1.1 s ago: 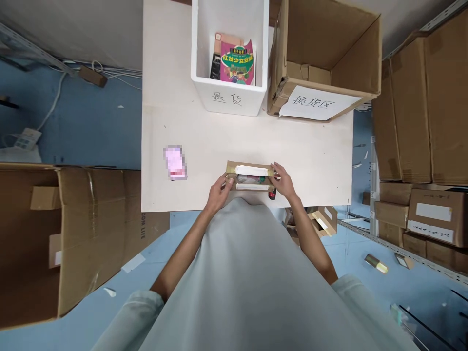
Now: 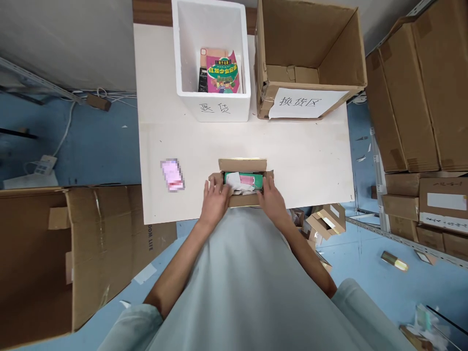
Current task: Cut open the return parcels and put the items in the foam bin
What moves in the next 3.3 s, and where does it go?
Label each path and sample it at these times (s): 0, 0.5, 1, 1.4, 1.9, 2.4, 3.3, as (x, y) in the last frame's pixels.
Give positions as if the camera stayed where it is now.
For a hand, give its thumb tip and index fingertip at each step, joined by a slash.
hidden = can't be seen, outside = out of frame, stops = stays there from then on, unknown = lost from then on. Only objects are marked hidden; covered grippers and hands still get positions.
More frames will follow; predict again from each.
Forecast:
green and pink product box: (244, 181) (244, 181) (242, 181) (242, 182) (232, 167) (226, 163) (223, 195)
left hand: (229, 195)/(233, 186) (237, 191)/(240, 182) (258, 184)/(261, 180) (245, 191)/(251, 173) (224, 165)/(208, 139) (209, 152)/(197, 127) (212, 135)/(205, 118)
right hand: (259, 191)/(261, 176) (258, 200)/(264, 177) (257, 200)/(264, 176) (257, 199)/(263, 177) (238, 192)/(256, 160) (230, 181)/(243, 161) (229, 209)/(232, 177)

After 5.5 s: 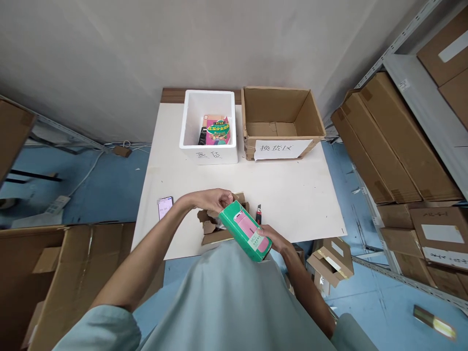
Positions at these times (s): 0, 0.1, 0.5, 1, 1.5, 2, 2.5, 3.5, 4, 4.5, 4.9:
green and pink product box: (246, 231) (248, 233) (263, 234) (271, 222) (278, 212) stops
white bottle: hidden hidden (243, 206) (232, 192) (239, 202) (244, 208) (247, 217) (252, 215) (245, 214) (246, 209) (247, 214)
left hand: (229, 219)/(229, 208) (231, 219)/(231, 210) (238, 208)/(235, 198) (217, 176)/(207, 172) (230, 188)/(218, 182) (233, 185)/(233, 183) (229, 200)/(233, 187) (234, 196)/(233, 186) (232, 194)/(232, 183) (238, 193)/(232, 183) (230, 186)/(234, 191)
right hand: (254, 231)/(251, 236) (256, 232)/(251, 238) (273, 238)/(263, 235) unknown

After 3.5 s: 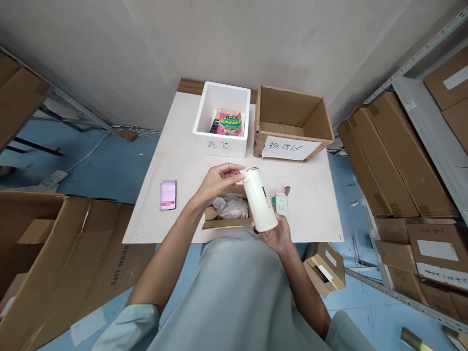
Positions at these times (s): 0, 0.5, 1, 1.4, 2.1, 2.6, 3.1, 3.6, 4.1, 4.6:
green and pink product box: (281, 207) (281, 207) (281, 207) (281, 207) (281, 207) (281, 207) (282, 208) (269, 210) (263, 212) (263, 208)
white bottle: (260, 200) (253, 199) (253, 196) (255, 198) (252, 199) (248, 206) (244, 200) (249, 193) (236, 191) (239, 193)
left hand: (247, 176)/(245, 170) (245, 175)/(244, 167) (249, 176)/(243, 168) (245, 166)/(244, 176) (253, 172)/(251, 174) (241, 185)/(239, 182) (235, 186)/(228, 181) (240, 179)/(234, 174) (226, 178)/(219, 174) (228, 179)/(221, 174)
right hand: (273, 209)/(255, 211) (269, 208)/(253, 209) (256, 217)/(264, 202) (271, 211)/(259, 210) (255, 223)/(259, 206) (265, 214)/(252, 216) (277, 223)/(286, 216) (267, 226)/(278, 211) (264, 226)/(271, 212) (260, 219)/(270, 204)

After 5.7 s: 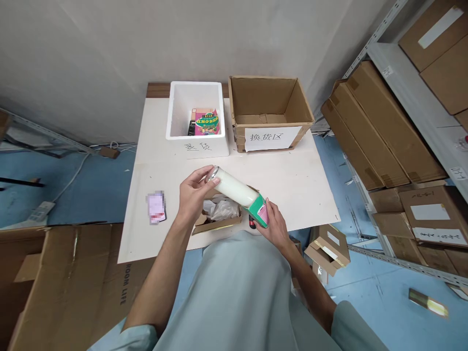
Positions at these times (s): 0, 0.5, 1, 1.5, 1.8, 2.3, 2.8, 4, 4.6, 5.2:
small cardboard parcel: (217, 212) (217, 212) (217, 212) (217, 212) (217, 212) (217, 212) (217, 212) (222, 211) (243, 224) (306, 270)
green and pink product box: (258, 210) (246, 210) (248, 209) (242, 216) (240, 214) (237, 186) (247, 99) (239, 119) (239, 119) hidden
left hand: (221, 179)/(213, 167) (243, 197)/(241, 186) (218, 187)/(217, 183) (230, 183)/(228, 172) (234, 181)/(232, 172) (234, 159)/(217, 144) (250, 108)/(243, 99) (191, 207)/(193, 208) (217, 221)/(224, 215) (346, 300)/(340, 282)
right hand: (256, 220)/(267, 197) (244, 222)/(256, 194) (245, 212)/(248, 195) (247, 206)/(237, 212) (248, 201)/(232, 209) (240, 208)/(250, 185) (247, 108)/(253, 103) unknown

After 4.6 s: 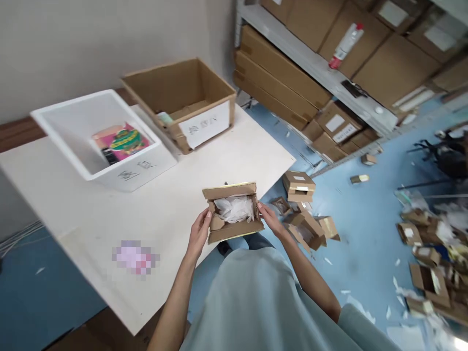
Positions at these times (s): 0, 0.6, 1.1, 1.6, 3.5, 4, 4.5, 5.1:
small cardboard parcel: (233, 212) (336, 207) (302, 225) stops
left hand: (211, 211)/(213, 207) (322, 196)/(315, 191) (331, 204)/(323, 205) (286, 218)/(282, 218) outside outside outside unknown

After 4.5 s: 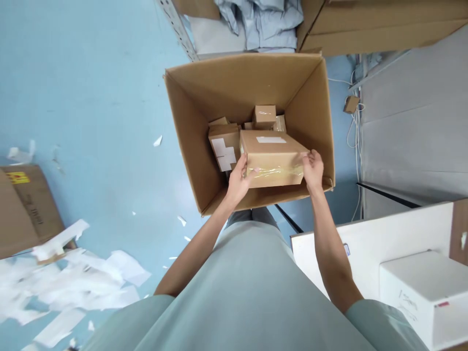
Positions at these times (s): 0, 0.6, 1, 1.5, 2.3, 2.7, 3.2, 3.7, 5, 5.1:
large flat cardboard parcel: (273, 157) (377, 216) (395, 320) (346, 314) (358, 308) (365, 323) (363, 325) (363, 325) hidden hidden
medium parcel with overlapping white labels: (224, 147) (224, 147) (224, 147) (224, 147) (224, 147) (224, 147) (224, 147) (224, 147) (231, 148) (234, 150)
left hand: (258, 169)/(246, 152) (357, 317)/(350, 244) (383, 340)/(386, 314) (330, 321)/(338, 300) (324, 302)/(338, 284) (334, 306)/(342, 293) (264, 216)/(265, 204) (222, 175)/(220, 164) (241, 166)/(237, 157) (235, 161)/(226, 152)
right hand: (313, 157)/(318, 149) (425, 291)/(395, 249) outside outside/(346, 347) (341, 333)/(360, 332) (350, 339)/(370, 341) (297, 248)/(301, 234) (255, 206)/(256, 194) unknown

